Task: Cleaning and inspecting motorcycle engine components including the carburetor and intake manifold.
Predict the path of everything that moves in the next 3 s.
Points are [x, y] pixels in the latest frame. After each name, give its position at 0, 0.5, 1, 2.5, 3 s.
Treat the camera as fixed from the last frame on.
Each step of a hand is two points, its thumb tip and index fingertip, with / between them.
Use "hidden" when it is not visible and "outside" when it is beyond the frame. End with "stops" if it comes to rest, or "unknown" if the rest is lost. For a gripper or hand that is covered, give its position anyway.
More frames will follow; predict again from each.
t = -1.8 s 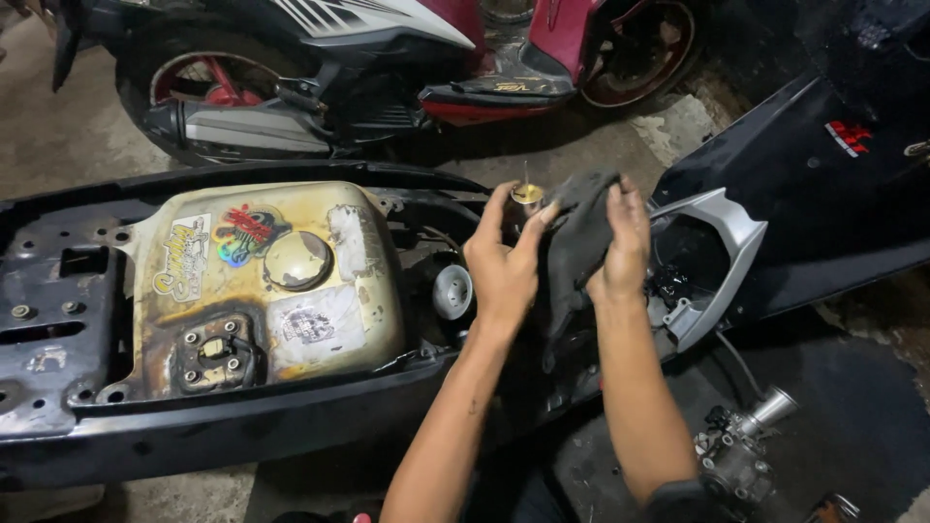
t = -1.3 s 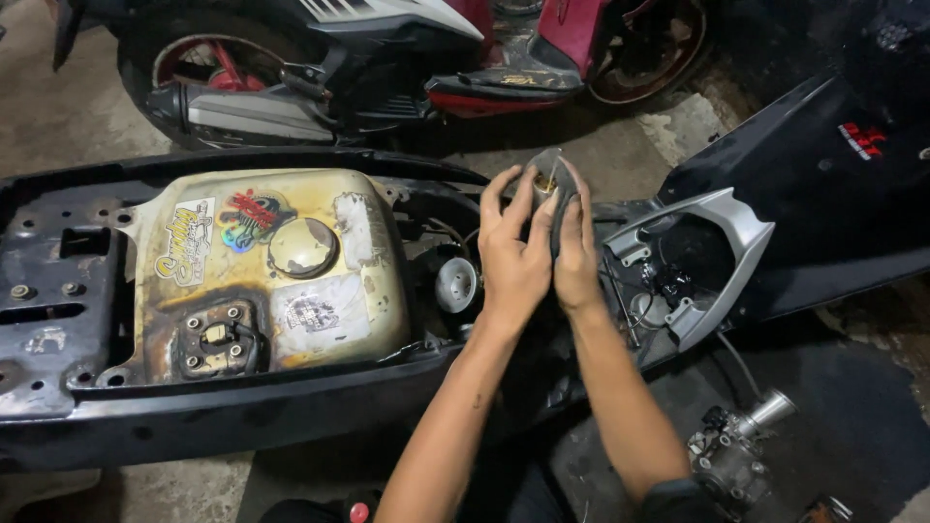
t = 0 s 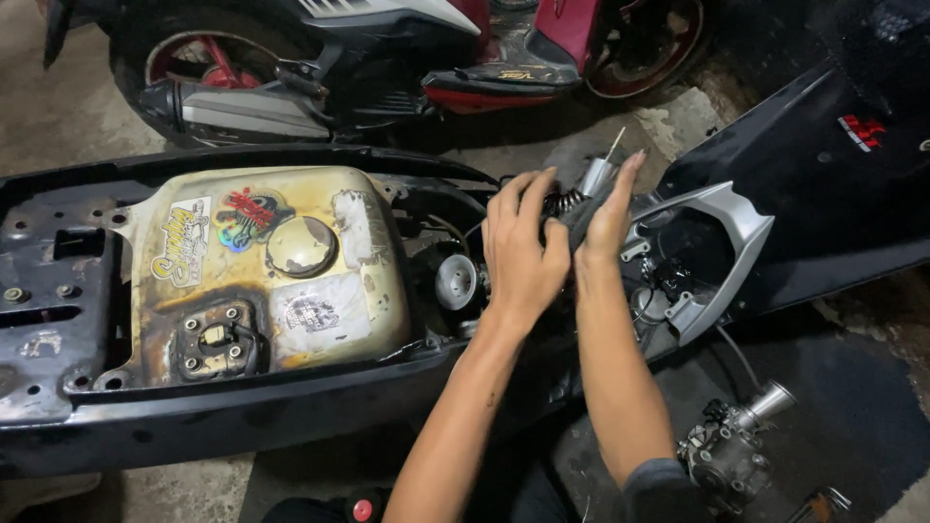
dark gray cloth rag: [577, 221] [546, 162] [580, 226] [540, 197] [559, 247]
carburetor throttle slide with needle: [597, 176] [567, 193] [475, 179] [504, 199] [497, 208]
left hand: [553, 221]/[553, 169] [584, 214]/[551, 178] [485, 176]/[497, 173] [540, 184]/[519, 206] [533, 195]/[506, 203]
right hand: [646, 150]/[622, 152] [616, 146]/[611, 149] [652, 177]/[621, 162] [566, 177]/[540, 189] [569, 184]/[554, 196]

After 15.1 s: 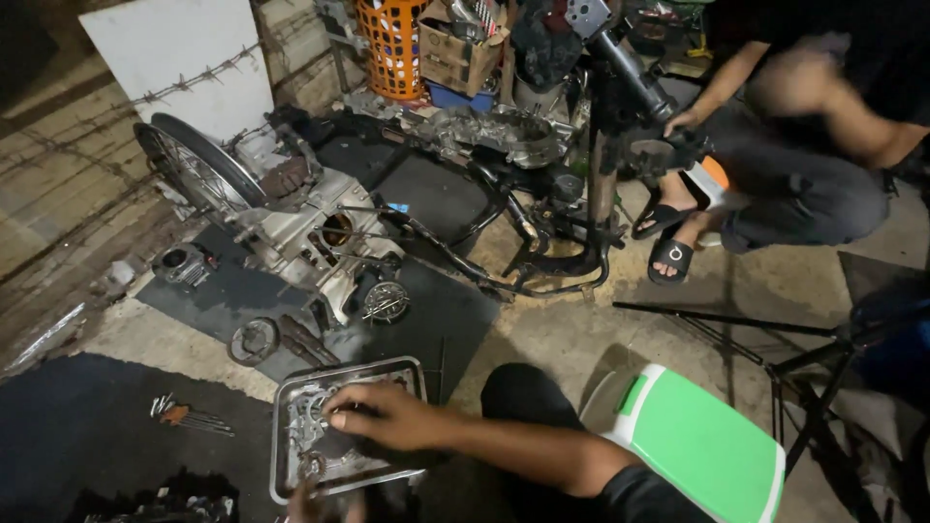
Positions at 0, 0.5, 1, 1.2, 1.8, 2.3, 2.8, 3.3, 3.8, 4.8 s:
dark gray cloth rag: hidden [327, 416] [355, 430] [343, 415] [345, 430] [341, 434] [353, 432] [365, 430] [395, 425] [368, 433]
left hand: [360, 483]/[315, 481] [329, 435]/[316, 423] [325, 423]/[300, 411] [365, 429]/[320, 411] [321, 437]/[320, 428] [313, 435]/[312, 437] [325, 428]/[320, 436] [343, 424]/[334, 432] [368, 434]/[341, 390] [361, 438]/[362, 426]
right hand: [340, 422]/[326, 415] [342, 429]/[328, 402] [357, 411]/[352, 397] [365, 393]/[350, 396] [363, 432]/[355, 405] [369, 404]/[365, 397] [375, 392]/[370, 386] [383, 387]/[376, 382] [382, 394]/[374, 392] [392, 429]/[387, 414]

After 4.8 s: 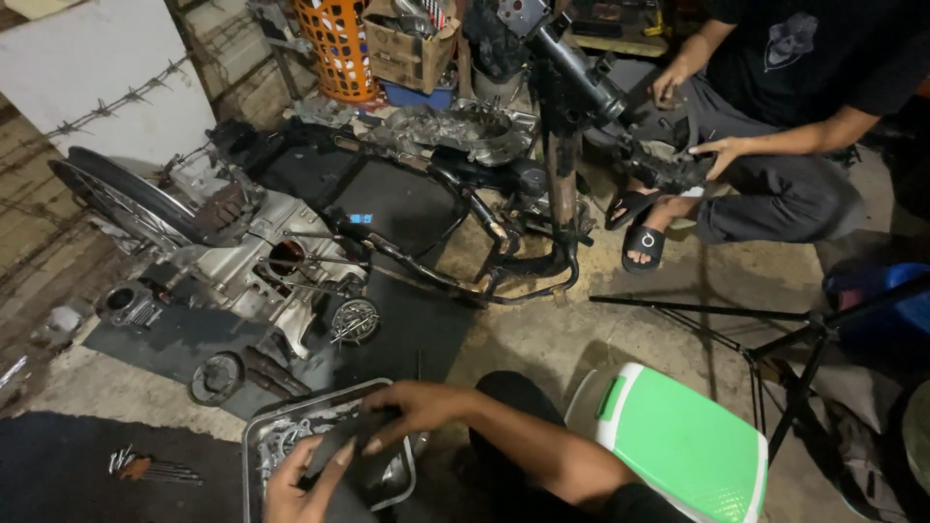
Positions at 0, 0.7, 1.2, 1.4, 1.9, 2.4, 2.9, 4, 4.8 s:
dark gray cloth rag: [353, 453] [387, 432] [365, 395] [368, 413] [352, 403] [360, 401] [339, 406] [309, 487] outside
left hand: [346, 459]/[346, 446] [340, 488]/[341, 482] [298, 429]/[308, 420] [295, 423]/[297, 410] [307, 438]/[284, 398] [301, 443]/[283, 405] [316, 465]/[276, 413] outside outside
right hand: [377, 448]/[371, 431] [388, 376]/[387, 377] [406, 328]/[402, 332] [405, 334]/[410, 313] [417, 356]/[403, 342] [410, 343]/[408, 302] [405, 379]/[387, 350] [354, 418]/[339, 399] [296, 497]/[289, 485]

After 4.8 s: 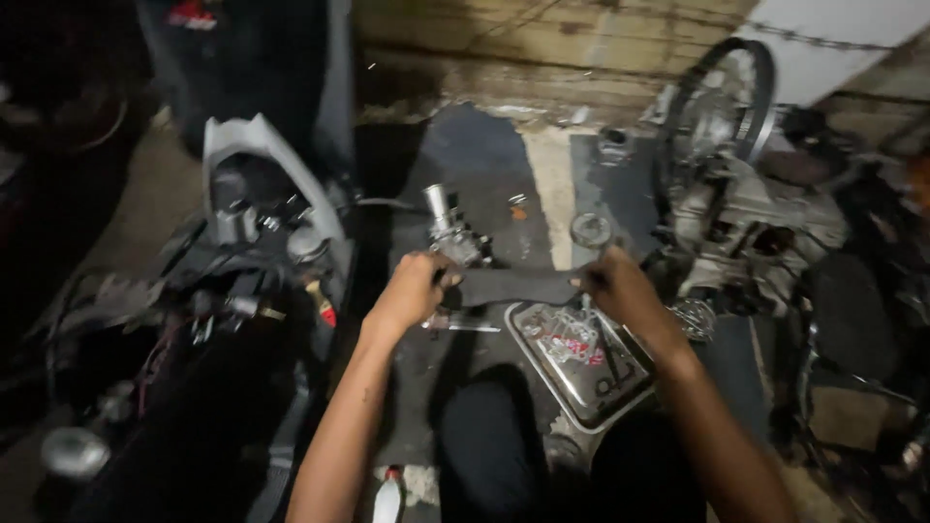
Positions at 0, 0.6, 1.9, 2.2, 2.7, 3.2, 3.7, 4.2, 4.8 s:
dark gray cloth rag: [511, 285] [415, 303] [151, 392] [88, 451] [126, 368] [84, 421] [61, 446] [86, 365] [183, 286]
left hand: [451, 290]/[455, 276] [339, 303]/[338, 308] [176, 434]/[144, 404] [136, 512]/[89, 487] outside outside outside outside outside
right hand: [577, 290]/[581, 281] [455, 263]/[462, 257] [206, 367]/[192, 370] [157, 385]/[141, 410] [112, 342]/[108, 321] [78, 444]/[65, 414] [65, 462]/[47, 435] [67, 362]/[60, 342] [125, 250]/[187, 271]

